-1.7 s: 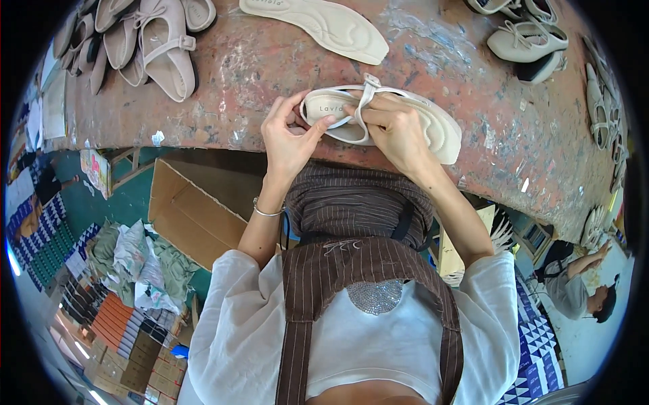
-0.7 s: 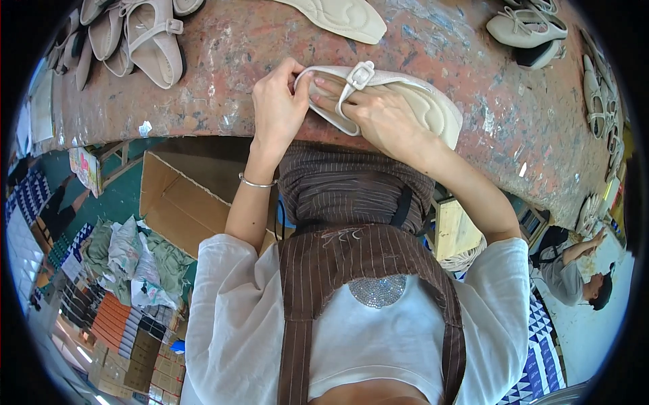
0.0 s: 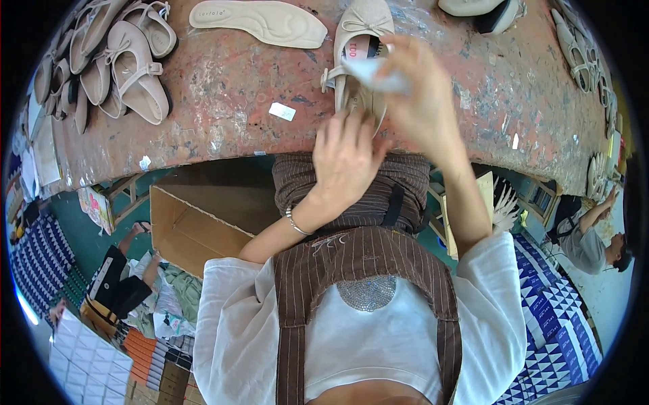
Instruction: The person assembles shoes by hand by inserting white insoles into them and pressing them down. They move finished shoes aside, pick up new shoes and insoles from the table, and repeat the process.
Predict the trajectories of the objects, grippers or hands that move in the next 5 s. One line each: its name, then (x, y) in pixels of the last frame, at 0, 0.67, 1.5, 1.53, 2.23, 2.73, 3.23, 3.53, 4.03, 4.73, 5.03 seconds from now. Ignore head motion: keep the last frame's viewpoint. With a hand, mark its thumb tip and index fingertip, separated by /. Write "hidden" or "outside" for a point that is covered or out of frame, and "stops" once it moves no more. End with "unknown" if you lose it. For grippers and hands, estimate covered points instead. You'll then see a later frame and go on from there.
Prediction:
beige ballet flat with bow and strap: (363, 63) (371, 58) (280, 46) (241, 32) hidden hidden hidden hidden hidden hidden hidden
cream and white insole: (367, 81) (368, 63) (276, 50) (237, 41) hidden hidden hidden hidden hidden hidden hidden
beige ballet flat with bow and strap: hidden hidden hidden hidden hidden (322, 73) (306, 86) (303, 86) (301, 88) (332, 66) (340, 54)
cream and white insole: (260, 22) (260, 22) (260, 22) (260, 22) (430, 15) (408, 77) (337, 82) (310, 83) (302, 87) (322, 56) (343, 84)
left hand: (375, 140)/(364, 121) (376, 136)/(374, 107) (272, 124)/(261, 106) (233, 117)/(225, 108) unknown
right hand: (387, 83)/(372, 56) (368, 63)/(372, 37) (375, 6)/outside outside (441, 30)/(394, 13) (399, 101)/(385, 74) (345, 105)/(332, 90) (325, 97)/(307, 92) (313, 99)/(294, 91) (360, 18)/outside (360, 105)/(349, 86)

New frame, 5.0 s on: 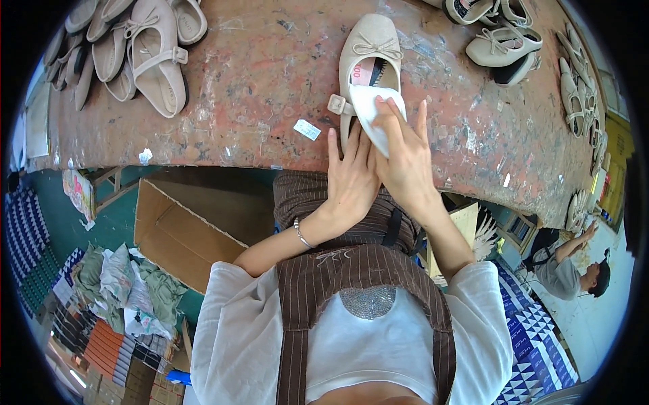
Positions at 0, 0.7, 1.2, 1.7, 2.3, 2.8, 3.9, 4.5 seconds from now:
beige ballet flat with bow and strap: (369, 83) (368, 82) (365, 67) hidden hidden hidden hidden hidden
cream and white insole: (375, 116) (374, 82) (372, 60) hidden hidden hidden hidden hidden
beige ballet flat with bow and strap: hidden hidden outside outside outside (350, 99) (352, 99) (376, 82)
cream and white insole: outside outside outside outside (528, 41) (429, 122) (365, 102) (381, 118)
left hand: (379, 167)/(374, 134) (374, 166)/(374, 142) (369, 149)/(371, 121) unknown
right hand: (382, 136)/(376, 118) (364, 107)/(371, 69) (366, 66)/(362, 60) outside (546, 40)/(528, 14) (405, 125)/(397, 108) (353, 121)/(339, 105) (384, 140)/(383, 119)

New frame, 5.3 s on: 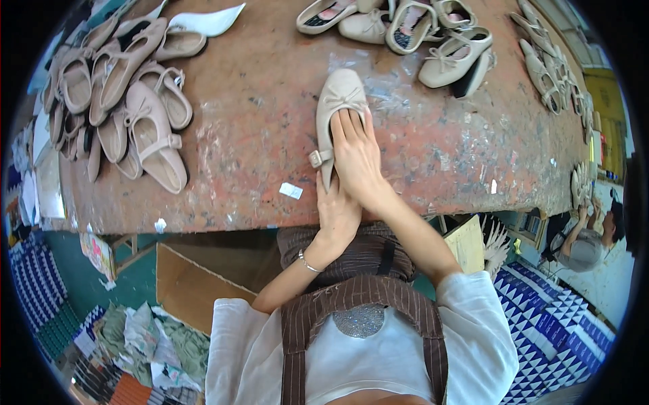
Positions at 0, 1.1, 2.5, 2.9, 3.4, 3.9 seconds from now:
beige ballet flat with bow and strap: outside outside outside outside outside (352, 13)
bunch of cream and white insoles: hidden hidden outside (409, 5) (427, 18) (427, 18)
left hand: (360, 188)/(358, 163) outside outside outside outside outside
right hand: (337, 140)/(337, 112) (483, 39)/(476, 38) outside outside outside outside

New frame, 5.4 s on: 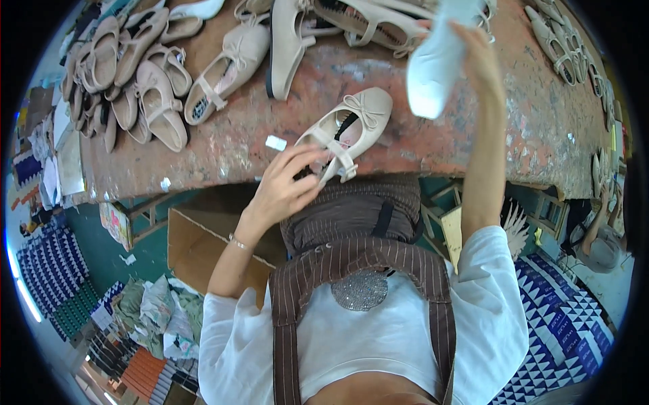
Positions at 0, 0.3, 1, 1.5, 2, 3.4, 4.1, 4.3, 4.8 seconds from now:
beige ballet flat with bow and strap: (343, 137) (326, 136) (311, 132) (316, 137) (329, 127) (340, 113) (74, 83) (118, 20) hidden
cream and white insole: (442, 56) (427, 116) (336, 135) (339, 139) (340, 119) (348, 123) hidden hidden hidden
beige ballet flat with bow and strap: (370, 20) (370, 20) (370, 20) (370, 20) (370, 20) (370, 20) (370, 20) (370, 20) (385, 86)
cream and white insole: hidden hidden hidden hidden hidden hidden (453, 32) (477, 88) (467, 129)
left hand: (318, 187)/(306, 185) (282, 161)/(268, 149) (289, 149)/(273, 135) (274, 133)/(275, 133) (302, 158)/(298, 163) (359, 187)/(360, 169) (74, 114)/(69, 114) (203, 29)/(194, 12) (384, 73)/(374, 72)
right hand: (451, 25)/(430, 23) (428, 127)/(436, 83) (309, 147)/(299, 143) (307, 161)/(292, 147) (359, 108)/(356, 99) (343, 116)/(343, 106) (471, 57)/(472, 50) (477, 98)/(481, 85) (452, 125)/(469, 109)

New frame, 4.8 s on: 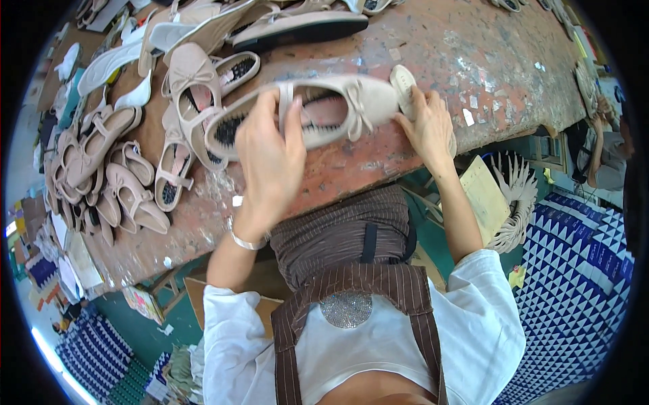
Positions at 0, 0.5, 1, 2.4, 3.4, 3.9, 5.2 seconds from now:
beige ballet flat with bow and strap: (302, 114) (291, 171) (291, 171) (296, 175) (297, 145) (296, 137) (293, 130)
cream and white insole: (421, 109) (320, 187) (333, 167) (305, 172) (294, 141) stops
left hand: (293, 104)/(284, 106) (269, 201)/(289, 194) (242, 206)/(226, 193) (248, 180)/(247, 186) (298, 153)/(271, 153) (283, 134)/(274, 146) (325, 192)/(315, 168)
right hand: (404, 112)/(414, 87) (334, 201)/(310, 166) (341, 182)/(325, 175) (290, 192)/(268, 183) (302, 165)/(319, 112) (313, 137)/(315, 112) (301, 149)/(284, 137)

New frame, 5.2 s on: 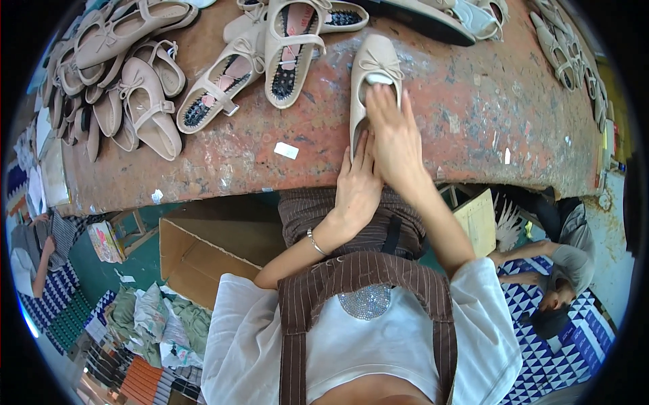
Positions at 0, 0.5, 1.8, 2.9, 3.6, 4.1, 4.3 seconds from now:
beige ballet flat with bow and strap: (292, 49) (292, 49) (356, 130) (348, 136) stops
cream and white insole: hidden hidden (492, 137) (357, 135) stops
left hand: (377, 172)/(378, 145) (381, 171)/(375, 141) (319, 109)/(339, 94) (313, 158)/(281, 129) (299, 133)/(285, 132) (283, 129)/(282, 132) (280, 130)/(278, 135)
right hand: (382, 121)/(372, 101) (362, 91)/(365, 88) (508, 140)/(491, 110) (351, 150)/(341, 139) (350, 154)/(330, 145) (326, 165)/(299, 151) (359, 161)/(339, 148)

